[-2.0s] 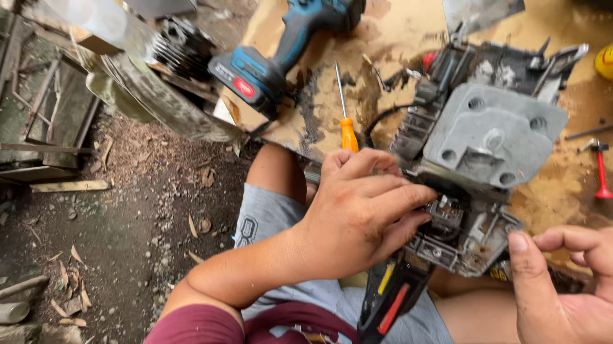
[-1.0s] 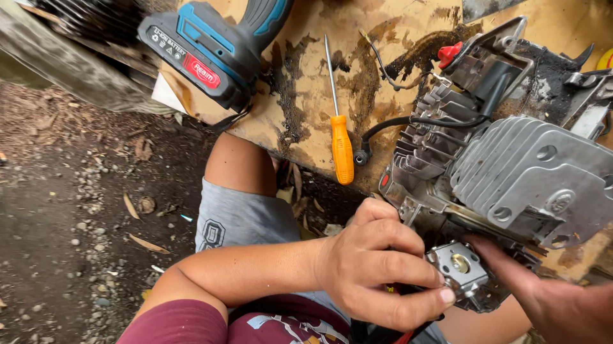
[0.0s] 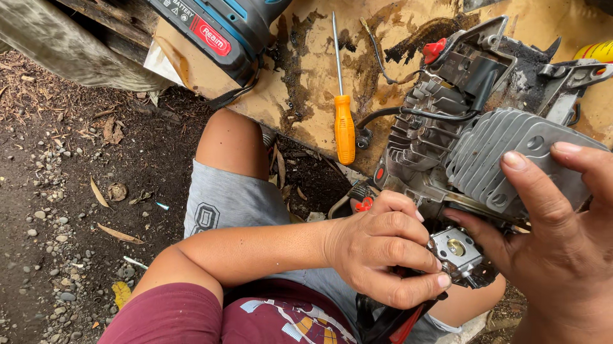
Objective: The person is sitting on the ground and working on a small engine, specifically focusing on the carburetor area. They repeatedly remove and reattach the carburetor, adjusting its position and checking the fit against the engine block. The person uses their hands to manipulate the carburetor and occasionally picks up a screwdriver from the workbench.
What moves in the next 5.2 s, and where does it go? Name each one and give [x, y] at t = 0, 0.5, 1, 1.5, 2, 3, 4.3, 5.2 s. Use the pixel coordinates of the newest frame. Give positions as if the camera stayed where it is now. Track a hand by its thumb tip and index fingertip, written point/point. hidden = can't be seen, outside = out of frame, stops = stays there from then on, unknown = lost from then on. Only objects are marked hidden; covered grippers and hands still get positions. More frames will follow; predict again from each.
small silver metal carburetor: [456, 252] [458, 252] [473, 248] [486, 246] [481, 235] [497, 258] [489, 250] [498, 273]
left hand: [433, 281]/[445, 289] [438, 284]/[449, 288] [437, 269]/[465, 262] [443, 252]/[477, 245] [448, 246]/[483, 224] [467, 260]/[493, 253] [459, 258]/[479, 245] [458, 287]/[492, 280]
right hand: [456, 211]/[514, 168] [502, 221]/[544, 182] [477, 261]/[495, 234] [469, 247]/[486, 215] [480, 241]/[490, 225] [468, 243]/[487, 229] [467, 248]/[484, 235] [459, 252]/[479, 238]

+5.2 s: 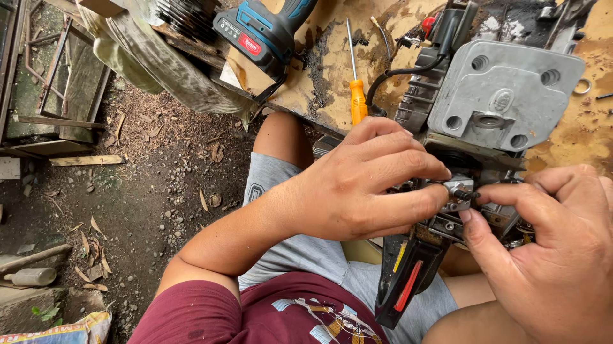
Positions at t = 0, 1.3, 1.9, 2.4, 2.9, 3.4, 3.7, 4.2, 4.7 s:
small silver metal carburetor: [456, 193] [485, 207] [487, 216] [489, 224] [495, 211] [508, 210] [530, 205] [495, 196] [531, 198]
left hand: [421, 214]/[444, 195] [454, 242]/[491, 201] [455, 221]/[508, 192] [420, 212]/[455, 200] [383, 147]/[380, 119] [392, 142]/[383, 109] [394, 148]/[381, 112] [410, 150]/[408, 136] [417, 150]/[417, 136]
right hand: [470, 218]/[489, 197] [472, 214]/[497, 209] [480, 226]/[517, 209] [485, 233]/[511, 210] [501, 240]/[511, 204] [501, 229]/[511, 194] [523, 237]/[540, 205] [485, 212]/[514, 186] [529, 214]/[555, 193]

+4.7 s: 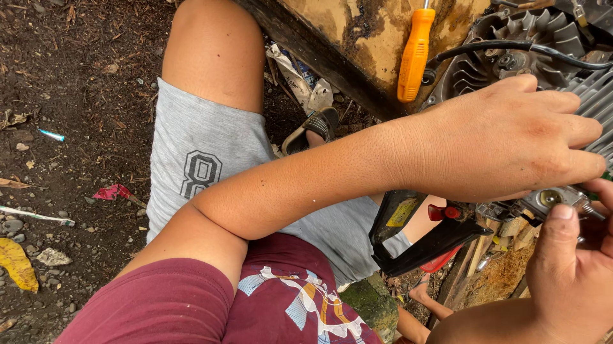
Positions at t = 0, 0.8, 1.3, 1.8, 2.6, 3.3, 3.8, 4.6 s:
small silver metal carburetor: [557, 202] [578, 215] [562, 214] [603, 213] [611, 205] [603, 197] [609, 202] [568, 192]
left hand: [555, 173]/[575, 166] [574, 194]/[583, 183] [550, 211]/outside [596, 234]/outside [578, 214]/outside [597, 207]/outside [600, 205]/outside [593, 212]/[572, 208]
right hand: [560, 217]/[576, 202] [604, 229]/[584, 211] [553, 212]/[577, 191] [596, 208]/outside [541, 183]/[547, 150] [541, 191]/[543, 169] [521, 196]/[538, 182] [556, 183]/[558, 169]

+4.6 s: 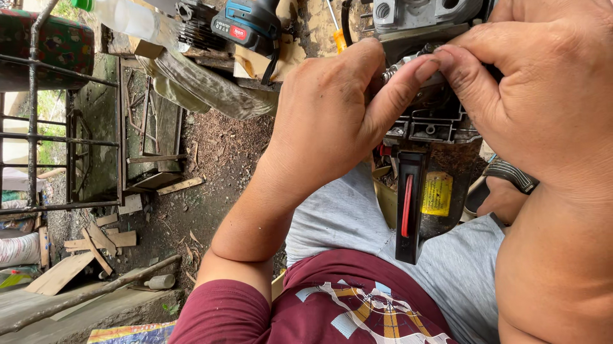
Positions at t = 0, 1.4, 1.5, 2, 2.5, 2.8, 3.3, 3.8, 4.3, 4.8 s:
small silver metal carburetor: [421, 73] [409, 89] [409, 87] [408, 89] [395, 72] [449, 79] outside [574, 105] [522, 87] [463, 79]
left hand: [428, 73]/[367, 90] [388, 78]/[358, 116] [394, 81]/[366, 120] [381, 75]/[361, 109] [390, 89]/[363, 113] [381, 100]/[372, 98] [351, 121]/[335, 97] [366, 138]/[354, 101] [386, 140]/[374, 105] [391, 135]/[378, 104]
right hand: [454, 68]/[453, 54] [432, 127]/[440, 58] [434, 125]/[440, 57] [428, 128]/[445, 62] [433, 120]/[445, 57] [483, 131]/[509, 66] [611, 175]/outside [541, 158]/[609, 91] [492, 132]/[563, 63] [528, 132]/[595, 63]

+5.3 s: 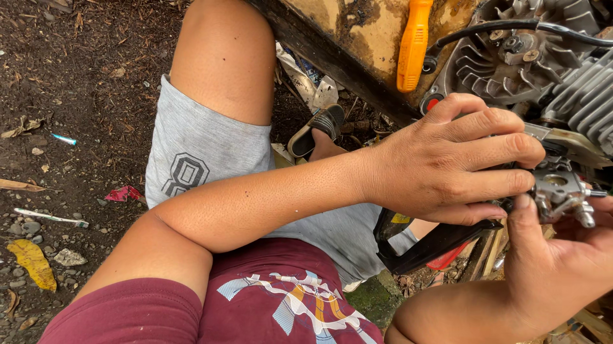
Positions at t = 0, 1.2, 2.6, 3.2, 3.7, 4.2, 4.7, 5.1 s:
small silver metal carburetor: [557, 189] [604, 213] [575, 189] [577, 205] [598, 214] [572, 210] [567, 206] [549, 195]
left hand: [496, 207]/[525, 182] [561, 219]/outside [542, 205]/[594, 175] [536, 222]/[596, 186] [540, 219]/outside [536, 214]/[611, 197] [531, 212]/outside [514, 205]/[593, 183]
right hand: [519, 209]/[573, 209] [535, 196]/[577, 177] [490, 199]/[519, 196] [488, 194]/[491, 185] [490, 196]/[496, 184] [483, 203]/[511, 187] [493, 194]/[515, 191] [496, 191]/[512, 194]

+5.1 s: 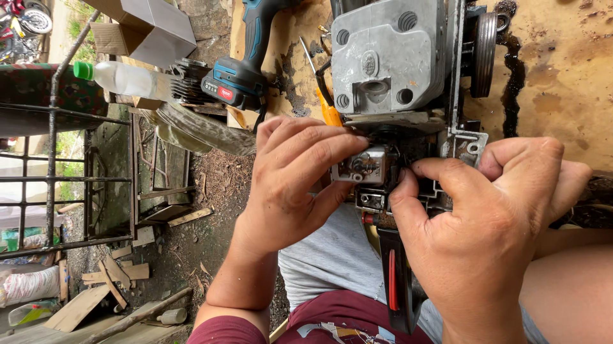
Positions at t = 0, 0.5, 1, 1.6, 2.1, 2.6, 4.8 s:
small silver metal carburetor: [362, 165] [366, 152] [359, 161] [361, 171] [359, 166] [335, 174] [315, 180]
left hand: [354, 185]/[359, 140] [359, 182]/[356, 129] [356, 190]/[352, 139] [354, 189]/[356, 144] [363, 189]/[366, 137] [348, 198]/[343, 145] [334, 173]/[324, 163]
right hand: [401, 182]/[421, 180] [404, 182]/[421, 177] [404, 181]/[420, 178] [407, 192]/[420, 179] [428, 197]/[431, 171] [475, 176]/[486, 155] [461, 182]/[469, 160]

